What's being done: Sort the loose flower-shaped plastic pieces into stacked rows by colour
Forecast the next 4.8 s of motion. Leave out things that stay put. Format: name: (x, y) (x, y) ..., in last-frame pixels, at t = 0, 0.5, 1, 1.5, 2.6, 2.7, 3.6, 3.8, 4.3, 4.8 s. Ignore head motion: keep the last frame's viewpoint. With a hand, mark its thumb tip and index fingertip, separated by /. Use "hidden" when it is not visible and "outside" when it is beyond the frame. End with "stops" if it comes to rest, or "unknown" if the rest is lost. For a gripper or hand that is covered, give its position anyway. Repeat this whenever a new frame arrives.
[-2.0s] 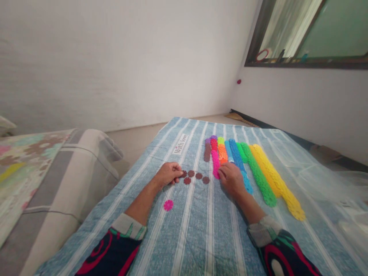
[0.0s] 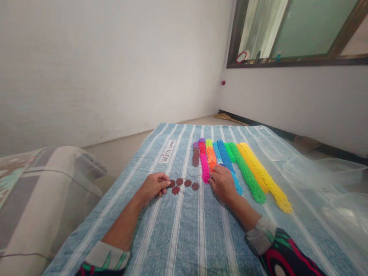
brown flower-shaped piece: (171, 183) (187, 171) (195, 163) (195, 164) hidden hidden hidden hidden hidden hidden
brown flower-shaped piece: (179, 182) (179, 182) (179, 182) (180, 182) (195, 164) (195, 165) (196, 165) (196, 165) hidden hidden
brown flower-shaped piece: (187, 183) (187, 183) (187, 183) (187, 183) (187, 183) (187, 183) (188, 184) (189, 184) (195, 165) (196, 166)
left hand: (173, 183)/(169, 183) (186, 171)/(184, 172) (193, 163)/(195, 164) (179, 185)/(179, 186) (194, 165)/(196, 165) (193, 165)/(194, 163) (188, 186)/(189, 187) (188, 184)/(187, 184) (193, 165)/(194, 166) (193, 168)/(195, 169)
right hand: (209, 177)/(209, 180) (206, 194)/(206, 201) (207, 191)/(207, 199) stops

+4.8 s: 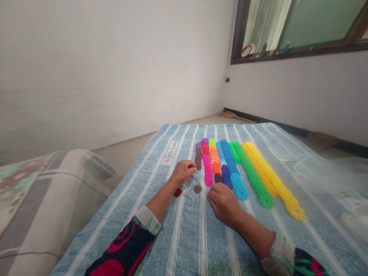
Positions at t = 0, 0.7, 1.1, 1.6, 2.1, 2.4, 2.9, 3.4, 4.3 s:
brown flower-shaped piece: (197, 189) (197, 186) (198, 167) (198, 167) (198, 167) (198, 167) hidden hidden hidden
brown flower-shaped piece: (177, 192) (177, 192) (177, 192) (177, 192) (178, 194) (192, 175) (199, 165) stops
left hand: (195, 170)/(197, 171) (198, 186)/(197, 186) (196, 166)/(199, 168) (188, 174)/(188, 177) (178, 195)/(177, 194) (191, 175)/(190, 175) (197, 164)/(198, 166) (193, 177)/(193, 180) (192, 180)/(193, 179)
right hand: (209, 196)/(210, 202) (209, 196)/(211, 203) (209, 197)/(211, 202) (209, 196)/(211, 203) (208, 196)/(210, 202) (209, 196)/(210, 201) (208, 194)/(210, 199) (208, 194)/(209, 199) (216, 213)/(213, 213)

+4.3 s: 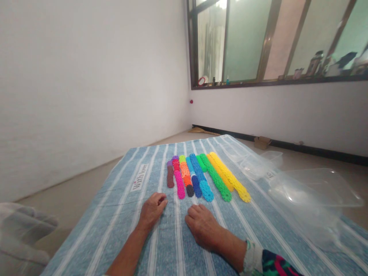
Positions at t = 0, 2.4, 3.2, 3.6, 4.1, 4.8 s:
small clear plastic container: (237, 155) (254, 169) (184, 217) (175, 227) (173, 230) (168, 229)
left hand: (166, 200)/(168, 200) (167, 201)/(168, 200) (163, 196)/(164, 201) (156, 194)/(160, 200) (158, 198)/(160, 203) (160, 198)/(161, 204)
right hand: (192, 225)/(189, 226) (259, 164)/(258, 167) (164, 261)/(166, 266) (154, 263)/(153, 266) (150, 261)/(147, 266) (164, 258)/(160, 267)

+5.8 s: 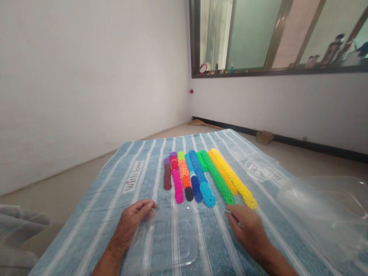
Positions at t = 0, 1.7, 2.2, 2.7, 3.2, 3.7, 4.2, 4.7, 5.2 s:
stack of yellow flower-shaped pieces: (244, 192) (244, 192) (244, 192) (244, 192) (244, 192) (244, 192) (238, 184) stops
right hand: (229, 214)/(225, 213) (251, 203)/(247, 196) (250, 203)/(247, 196) (250, 202)/(246, 195) (250, 201)/(245, 195) (249, 199)/(244, 191) (248, 198)/(243, 188) (247, 197)/(243, 186) (248, 196)/(242, 184)

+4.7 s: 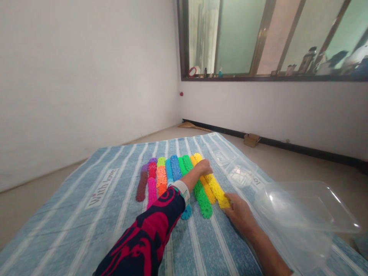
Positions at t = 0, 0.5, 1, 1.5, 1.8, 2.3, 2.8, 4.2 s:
right hand: (226, 208)/(223, 196) (227, 207)/(222, 194) (227, 206)/(223, 194) (225, 204)/(222, 192) (223, 203)/(222, 190) (223, 202)/(223, 190) (223, 199)/(223, 190) (220, 192)/(220, 190)

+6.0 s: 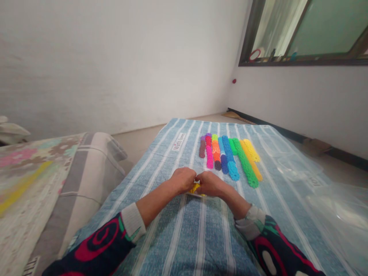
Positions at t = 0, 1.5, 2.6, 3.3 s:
right hand: (198, 191)/(194, 186) (209, 185)/(199, 184) (258, 159)/(255, 155) (253, 156)/(252, 152)

